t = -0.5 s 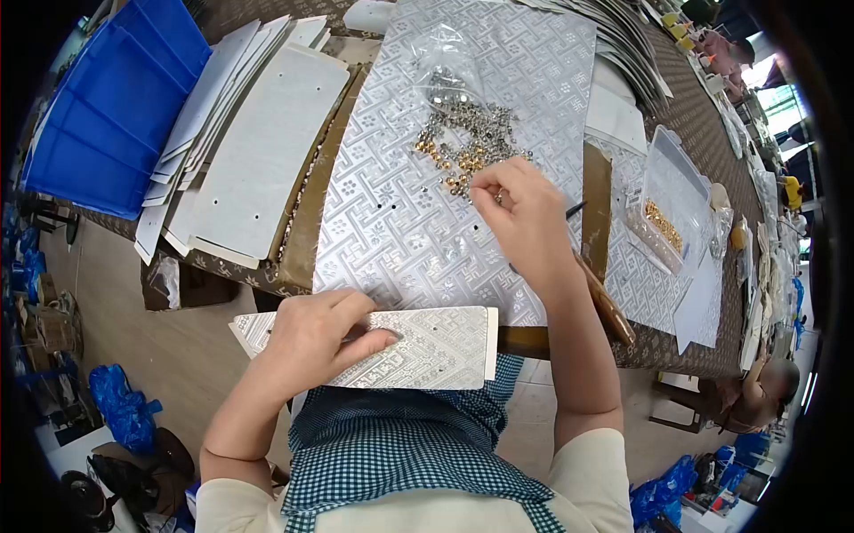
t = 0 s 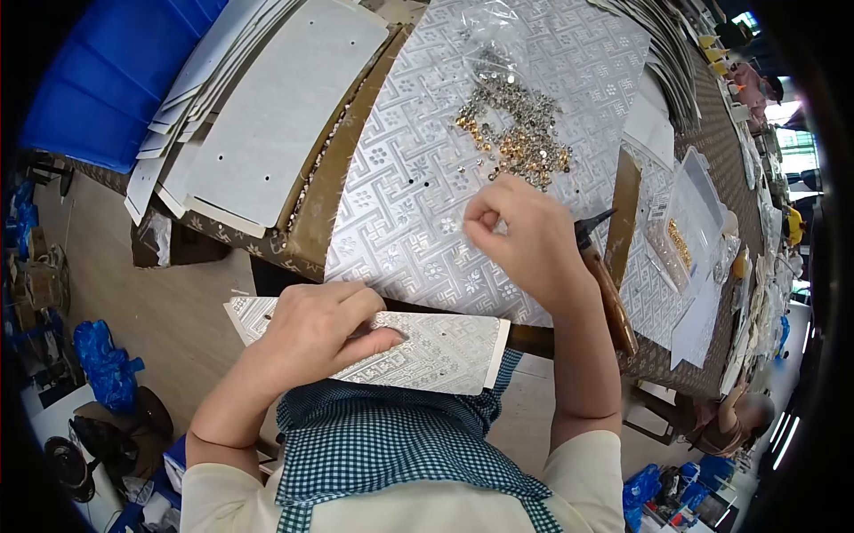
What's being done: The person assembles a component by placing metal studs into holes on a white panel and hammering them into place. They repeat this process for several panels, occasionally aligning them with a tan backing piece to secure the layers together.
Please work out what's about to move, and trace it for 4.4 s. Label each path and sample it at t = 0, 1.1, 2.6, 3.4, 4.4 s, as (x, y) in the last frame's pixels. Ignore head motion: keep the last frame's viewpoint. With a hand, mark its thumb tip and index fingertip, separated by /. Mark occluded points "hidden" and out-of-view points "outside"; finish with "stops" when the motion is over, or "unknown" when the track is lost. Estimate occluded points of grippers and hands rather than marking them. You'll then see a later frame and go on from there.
white patterned panel: (380, 346) (386, 289) (387, 288) (379, 291) (374, 296)
hammer with wooden handle: (600, 274) (600, 274) (600, 274) (600, 274) (539, 302)
left hand: (398, 341)/(360, 322) (417, 267)/(396, 233) stops
right hand: (476, 225)/(481, 221) (501, 259)/(532, 269) (516, 182)/(521, 184) (505, 245)/(514, 234) (534, 319)/(544, 303)

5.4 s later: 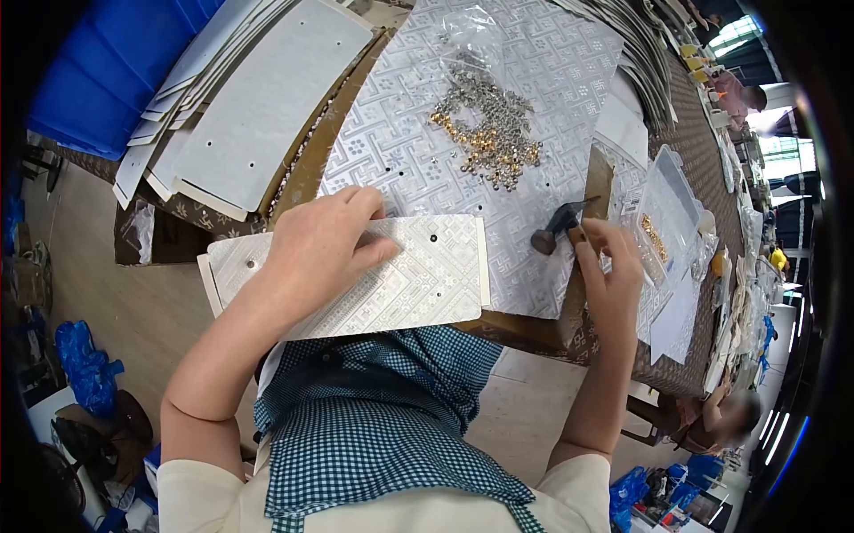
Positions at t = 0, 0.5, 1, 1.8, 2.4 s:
white patterned panel: (354, 277) (358, 274) (345, 227) (336, 227) (359, 237)
small metal stud: (434, 239) (434, 239) (374, 167) (365, 164) (416, 186)
left hand: (390, 250)/(369, 220) (389, 249)/(372, 219) (331, 200)/(306, 186) (328, 194)/(302, 184) (376, 207)/(349, 185)
right hand: (586, 246)/(590, 226) (482, 144)/(483, 145) (458, 179)/(461, 177) (466, 220)/(471, 216) (462, 229)/(492, 243)

